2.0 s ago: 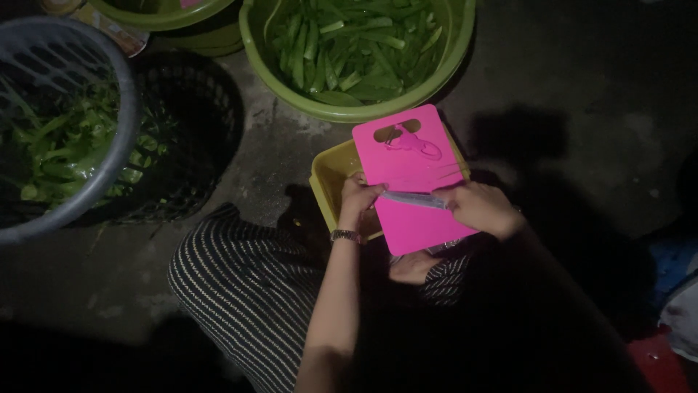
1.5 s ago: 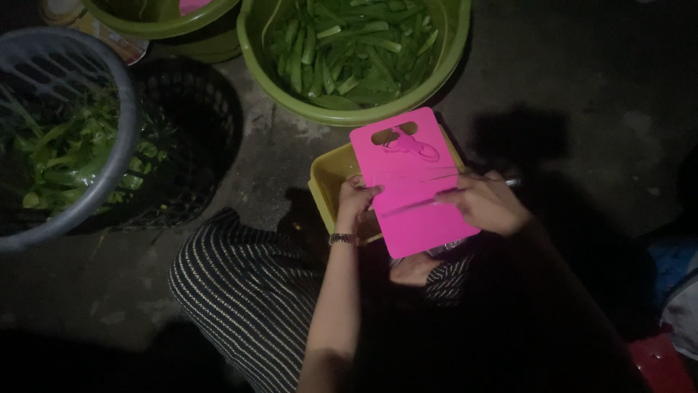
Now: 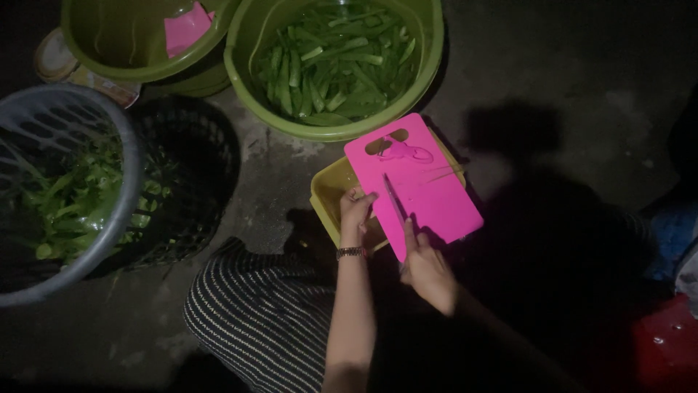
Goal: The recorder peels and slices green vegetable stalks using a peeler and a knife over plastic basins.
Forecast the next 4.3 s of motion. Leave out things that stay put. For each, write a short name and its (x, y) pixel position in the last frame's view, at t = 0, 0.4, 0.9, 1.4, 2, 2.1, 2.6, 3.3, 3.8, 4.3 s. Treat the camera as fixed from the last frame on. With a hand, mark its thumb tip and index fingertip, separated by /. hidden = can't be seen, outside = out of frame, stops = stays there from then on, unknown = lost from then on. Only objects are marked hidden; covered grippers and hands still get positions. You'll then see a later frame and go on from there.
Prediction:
left hand: (377, 194)/(370, 186) (378, 194)/(372, 189) (377, 194)/(370, 190) (379, 197)/(373, 186) (379, 198)/(374, 187) (378, 198)/(373, 187) (354, 192)/(353, 189) (365, 190)/(360, 183) stops

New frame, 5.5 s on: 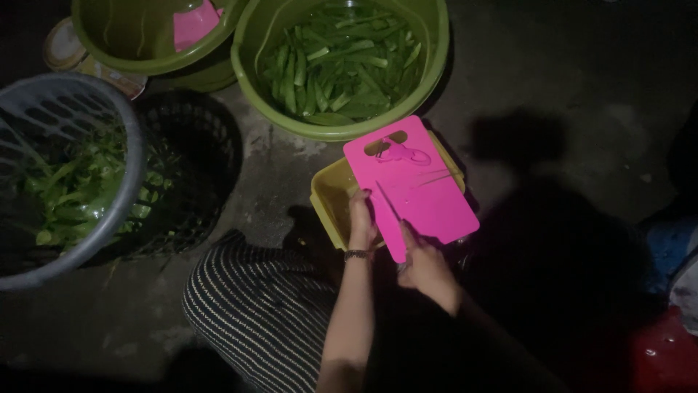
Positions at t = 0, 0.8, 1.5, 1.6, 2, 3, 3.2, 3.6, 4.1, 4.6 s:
left hand: (367, 191)/(374, 184) (353, 185)/(367, 179) (378, 192)/(373, 181) (377, 194)/(373, 183) (371, 192)/(373, 186) (376, 195)/(367, 179) (375, 195)/(367, 179) (376, 201)/(368, 183) (366, 191)/(363, 185) (336, 193)/(337, 188)
right hand: (406, 267)/(405, 218) (403, 272)/(394, 222) (405, 272)/(410, 218) (403, 274)/(406, 219) (406, 250)/(400, 219) (408, 273)/(403, 221) (411, 265)/(402, 222) (402, 273)/(403, 222) (403, 277)/(401, 223) (404, 264)/(394, 220)

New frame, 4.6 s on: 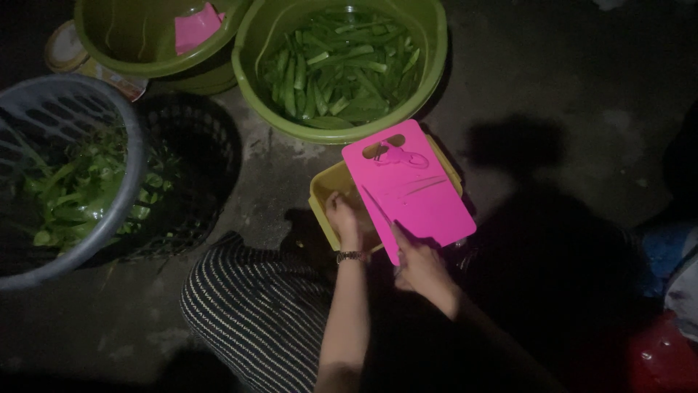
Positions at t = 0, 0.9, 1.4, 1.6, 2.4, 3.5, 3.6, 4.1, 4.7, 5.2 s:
kitchen knife: (390, 224) (412, 228) (409, 227) (408, 227) (404, 227) (408, 225) (408, 225) (406, 226) (405, 227) (401, 228)
left hand: (337, 196)/(339, 191) (379, 199)/(369, 199) (378, 199)/(371, 202) (378, 199)/(371, 201) (376, 198)/(371, 201) (375, 201)/(376, 193) stops
right hand: (405, 266)/(396, 222) (422, 242)/(417, 217) (421, 245)/(415, 217) (422, 246)/(415, 221) (415, 245)/(408, 220) (415, 241)/(413, 215) (415, 242)/(412, 215) (415, 239)/(410, 216) (410, 241)/(407, 216) (406, 240)/(403, 215)

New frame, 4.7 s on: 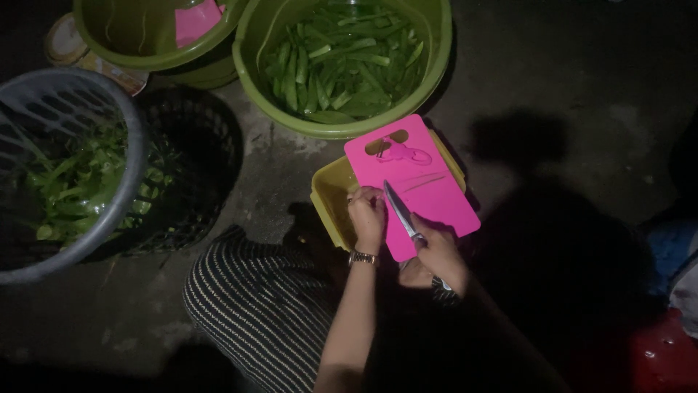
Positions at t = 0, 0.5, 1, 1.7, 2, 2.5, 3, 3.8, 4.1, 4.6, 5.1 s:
kitchen knife: (410, 226) (406, 227) (403, 225) (404, 227) (411, 222) (412, 223) (412, 222) (409, 224) (409, 225) (408, 225) (416, 212)
right hand: (415, 239)/(413, 214) (411, 238)/(409, 213) (410, 238)/(405, 211) (411, 241)/(406, 213) (418, 239)/(416, 211) (419, 239)/(417, 213) (419, 239)/(416, 212) (417, 242)/(412, 213) (419, 246)/(415, 217) (417, 242)/(411, 214) (426, 235)/(425, 203)

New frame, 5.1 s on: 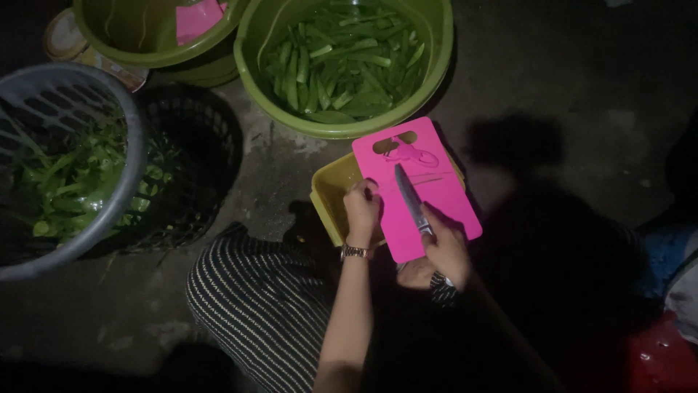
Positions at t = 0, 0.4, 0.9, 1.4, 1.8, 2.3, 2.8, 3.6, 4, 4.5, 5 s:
kitchen knife: (417, 212) (420, 213) (420, 215) (433, 202) (430, 187) (394, 177) (398, 209) (389, 213) (389, 214) (390, 209) (396, 213)
right hand: (427, 235)/(425, 203) (427, 233)/(429, 205) (426, 235)/(428, 207) (423, 221)/(433, 205) (422, 205)/(430, 198) (397, 195)/(401, 180) (405, 235)/(406, 202) (401, 264)/(396, 214) (395, 263)/(396, 214) (399, 251)/(398, 212) (405, 259)/(404, 214)

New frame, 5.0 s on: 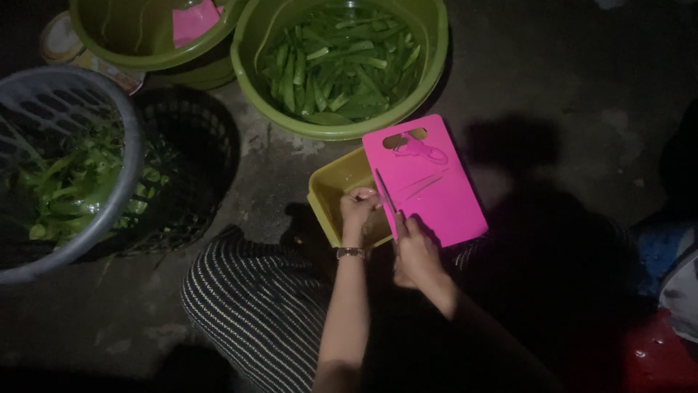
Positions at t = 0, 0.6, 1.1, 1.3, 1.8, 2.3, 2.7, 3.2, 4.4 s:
kitchen knife: (395, 213) (441, 185) (471, 175) (463, 177) (466, 180) (455, 170) (405, 172) (409, 174) (447, 136)
pink cutting board: (424, 186) (420, 187) (420, 191) (419, 190) (420, 190) (424, 191) (430, 207) stops
translucent peeled stalk strip: hidden hidden (408, 189) (408, 189) (411, 190) (407, 190) (389, 191) (390, 190) (379, 135)
left hand: (377, 197)/(375, 193) (386, 190)/(365, 177) (389, 197)/(382, 179) (390, 198)/(385, 184) (395, 199)/(385, 185) (384, 194)/(369, 178) (375, 193)/(372, 186) (374, 185)/(369, 179) (380, 145)/(394, 148)
right hand: (404, 258)/(402, 214) (446, 211)/(449, 180) (457, 190)/(468, 180) (450, 190)/(459, 180) (454, 191)/(465, 182) (435, 183)/(463, 168) (414, 186)/(414, 172) (407, 194)/(414, 196) (432, 163)/(431, 159)

